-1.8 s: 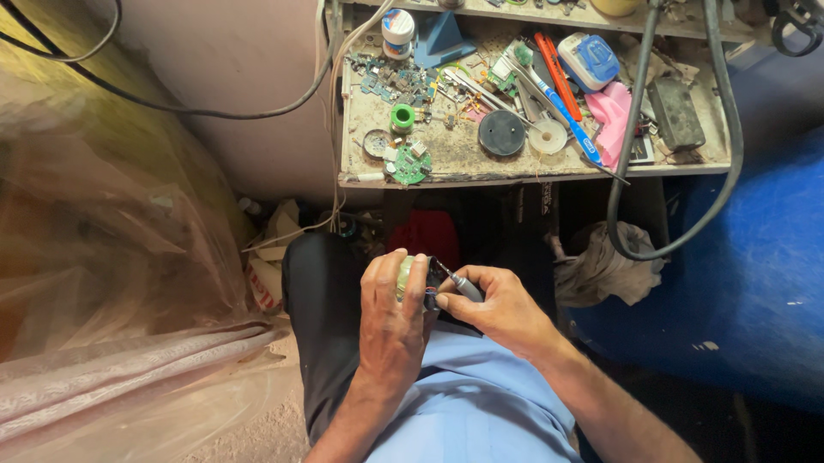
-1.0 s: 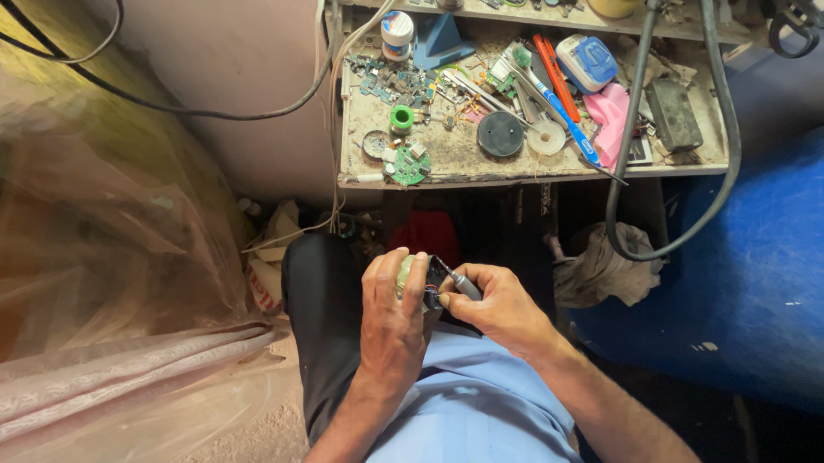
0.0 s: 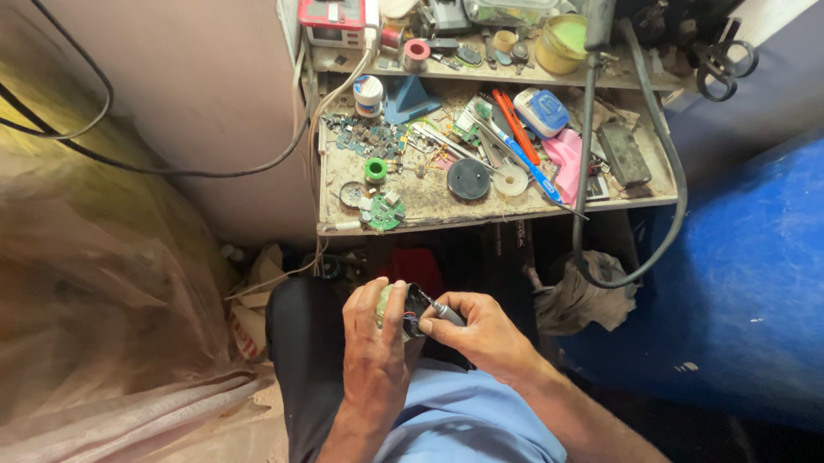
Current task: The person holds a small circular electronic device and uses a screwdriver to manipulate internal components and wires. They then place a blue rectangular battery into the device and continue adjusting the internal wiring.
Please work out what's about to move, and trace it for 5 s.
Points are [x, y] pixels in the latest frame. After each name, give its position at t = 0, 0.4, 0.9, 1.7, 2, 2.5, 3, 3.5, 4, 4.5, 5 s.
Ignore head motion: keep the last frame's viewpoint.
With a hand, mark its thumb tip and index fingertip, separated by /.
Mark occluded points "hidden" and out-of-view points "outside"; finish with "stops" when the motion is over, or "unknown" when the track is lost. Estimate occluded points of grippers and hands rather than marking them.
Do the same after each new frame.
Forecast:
small round black electronic device: [404, 310] [404, 307] [405, 303] [405, 309] [407, 309] [409, 308] [424, 308] [427, 283] [424, 287] [422, 294] [421, 294]
gray-handled precision screwdriver: [447, 313] [444, 309] [445, 306] [447, 311] [451, 310] [456, 309] outside [544, 1] [485, 295] [480, 284] [471, 281]
left hand: [420, 333]/[402, 282] [421, 327]/[400, 278] [420, 329]/[401, 277] [428, 335]/[402, 278] [427, 335]/[403, 277] [427, 334]/[403, 278] [449, 326]/[415, 272] [452, 301]/[419, 249] [449, 307]/[416, 252] [448, 316]/[416, 261] [438, 313]/[426, 264]
right hand: [423, 323]/[423, 327] [422, 321]/[423, 323] [425, 321]/[422, 319] [435, 327]/[433, 323] [430, 326]/[431, 325] [432, 317]/[435, 320] outside [530, 34]/[523, 22] [477, 306]/[478, 284] [469, 290]/[469, 271] [458, 290]/[460, 275]

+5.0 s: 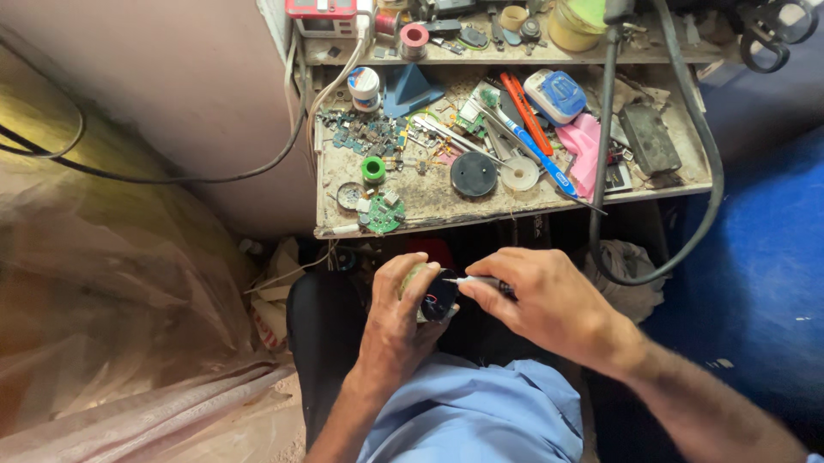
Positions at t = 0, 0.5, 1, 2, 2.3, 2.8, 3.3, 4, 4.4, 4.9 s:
small round black electronic device: [431, 293] [432, 277] [437, 254] [434, 246] [432, 244] [433, 240] [428, 231] stops
gray-handled precision screwdriver: [483, 282] [473, 259] [472, 238] [477, 221] [474, 217] [468, 208] [474, 202] stops
left hand: [450, 312]/[434, 263] [449, 295]/[433, 242] [453, 278]/[435, 218] [451, 269]/[428, 208] [450, 270]/[426, 206] [450, 263]/[426, 200] [447, 257]/[424, 191] stops
right hand: [468, 291]/[471, 275] [462, 271]/[482, 265] [465, 250]/[495, 244] [455, 239]/[464, 218] [453, 238]/[463, 213] [451, 226]/[463, 210] [453, 223]/[455, 200] [445, 220]/[455, 188] [449, 216]/[457, 190] [450, 225]/[453, 191]

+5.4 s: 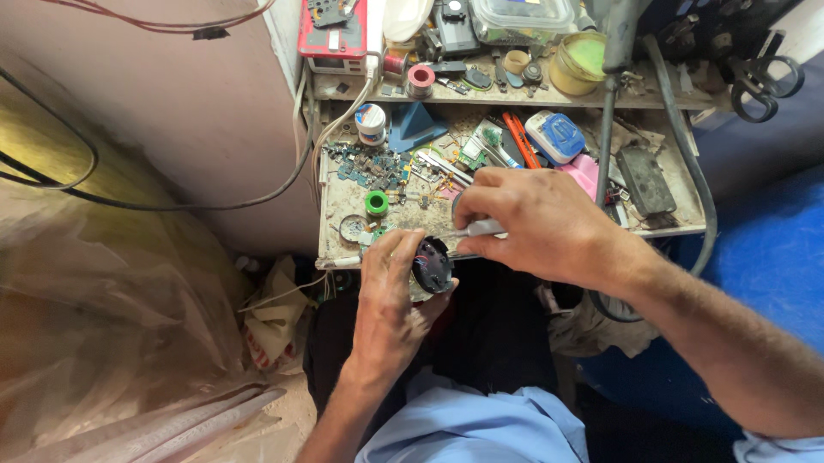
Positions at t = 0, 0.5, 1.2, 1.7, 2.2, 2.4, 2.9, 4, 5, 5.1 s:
gray-handled precision screwdriver: [480, 229] [460, 245] [461, 248] [461, 249] [460, 249] [462, 249] [464, 248] [466, 245] [469, 235] [470, 234]
left hand: [449, 287]/[419, 230] [444, 297]/[422, 238] [442, 308]/[421, 249] [443, 306]/[420, 248] [443, 304]/[419, 248] [443, 305]/[418, 248] [442, 304]/[420, 246] [442, 300]/[421, 241] [451, 285]/[430, 228] [452, 286]/[430, 228]
right hand: [465, 250]/[470, 222] [435, 255]/[443, 248] [436, 261]/[439, 264] [432, 259]/[438, 263] [433, 262]/[436, 264] [432, 260]/[439, 266] [434, 259]/[438, 262] [439, 256]/[440, 257] [443, 248]/[443, 248] [443, 249]/[444, 248]

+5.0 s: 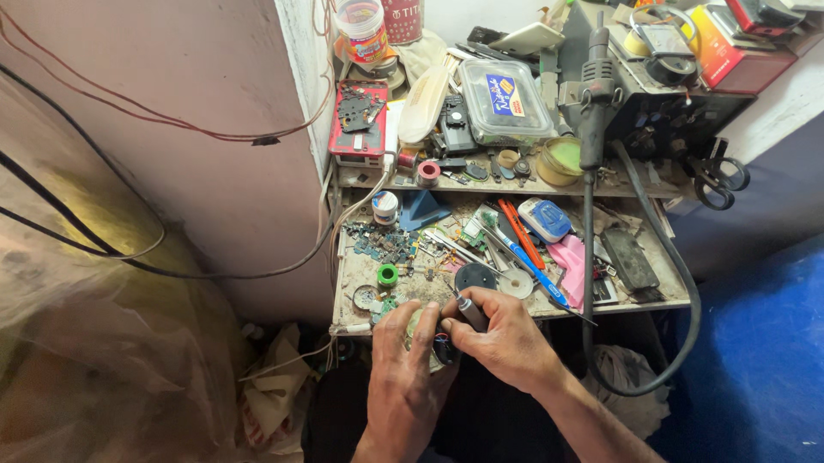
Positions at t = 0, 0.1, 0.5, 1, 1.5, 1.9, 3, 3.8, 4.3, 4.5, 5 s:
small round black electronic device: [438, 338] [437, 339] [437, 339] [437, 344] [431, 348] [433, 349] [408, 370] [403, 367] [407, 372] [404, 373] [412, 373]
gray-handled precision screwdriver: [470, 311] [471, 311] [470, 310] [467, 317] [463, 324] [466, 323] [562, 103] [478, 362] [472, 360] [456, 363] [453, 362]
left hand: [454, 360]/[434, 304] [454, 361]/[434, 304] [454, 363]/[434, 304] [454, 371]/[434, 306] [448, 376]/[427, 309] [448, 373]/[428, 309] [439, 378]/[393, 328] [435, 376]/[389, 329] [434, 382]/[405, 339] [426, 388]/[409, 340] [431, 394]/[421, 340]
right hand: [445, 324]/[445, 323] [446, 324]/[447, 323] [446, 323]/[445, 320] [455, 334]/[451, 315] [453, 336]/[449, 312] [441, 331]/[449, 323] [544, 124]/[546, 94] [464, 372]/[464, 347] [460, 375]/[459, 355] [456, 382]/[474, 365] [453, 369]/[472, 361]

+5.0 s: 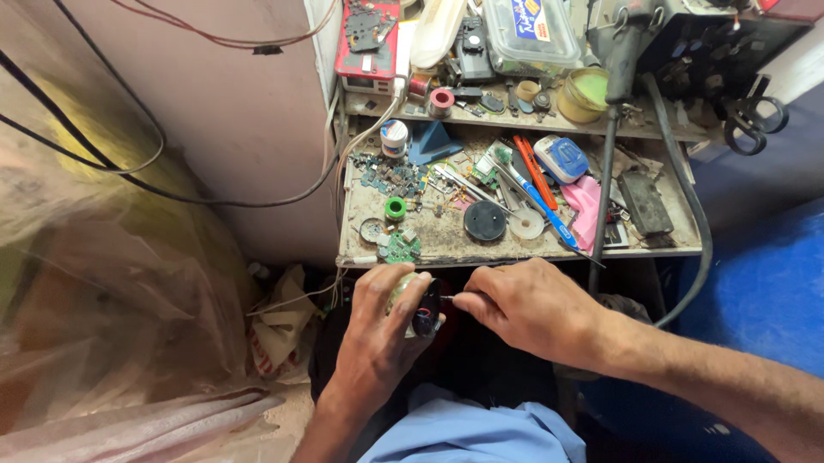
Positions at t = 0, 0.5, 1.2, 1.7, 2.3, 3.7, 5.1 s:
gray-handled precision screwdriver: [458, 298] [459, 296] [463, 294] [461, 300] [475, 296] [475, 292] [468, 287]
left hand: [434, 328]/[428, 273] [437, 326]/[424, 271] [433, 327]/[420, 270] [439, 325]/[422, 276] [437, 322]/[421, 274] [443, 319]/[425, 273] [449, 317]/[428, 267]
right hand: [458, 305]/[477, 298] [463, 307]/[478, 300] [457, 308]/[472, 286] [458, 311]/[480, 304] [460, 312]/[479, 292] [465, 305]/[483, 274] [467, 296]/[492, 280]

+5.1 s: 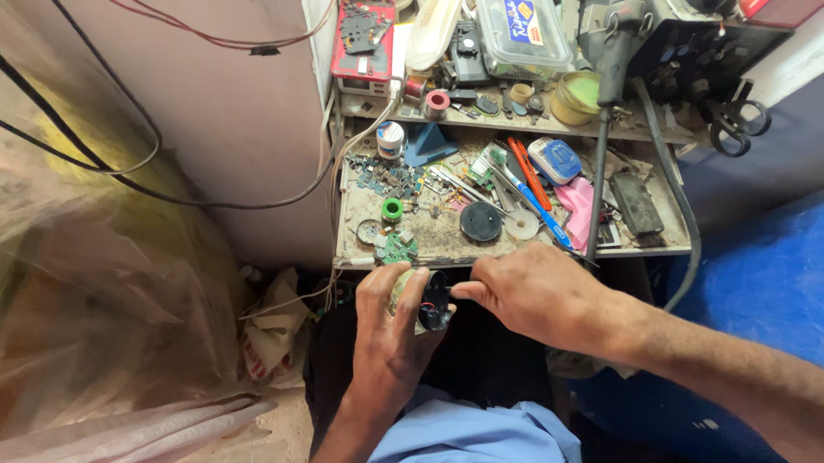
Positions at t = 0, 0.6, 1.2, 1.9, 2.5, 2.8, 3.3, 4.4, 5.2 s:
gray-handled precision screwdriver: [463, 288] [477, 284] [468, 286] [464, 284] [485, 277] [494, 262] [471, 284] [482, 284] [473, 284]
left hand: [445, 319]/[425, 269] [446, 319]/[427, 267] [441, 312]/[416, 266] [447, 313]/[421, 266] [452, 308]/[424, 258] [460, 305]/[423, 259] [458, 311]/[434, 264] [461, 321]/[440, 268] [464, 318]/[443, 265]
right hand: [462, 297]/[487, 281] [468, 298]/[483, 281] [462, 306]/[475, 282] [463, 300]/[482, 285] [472, 296]/[479, 268] [477, 283]/[474, 261] [486, 303]/[488, 282] [478, 300]/[503, 277] [491, 302]/[496, 287]

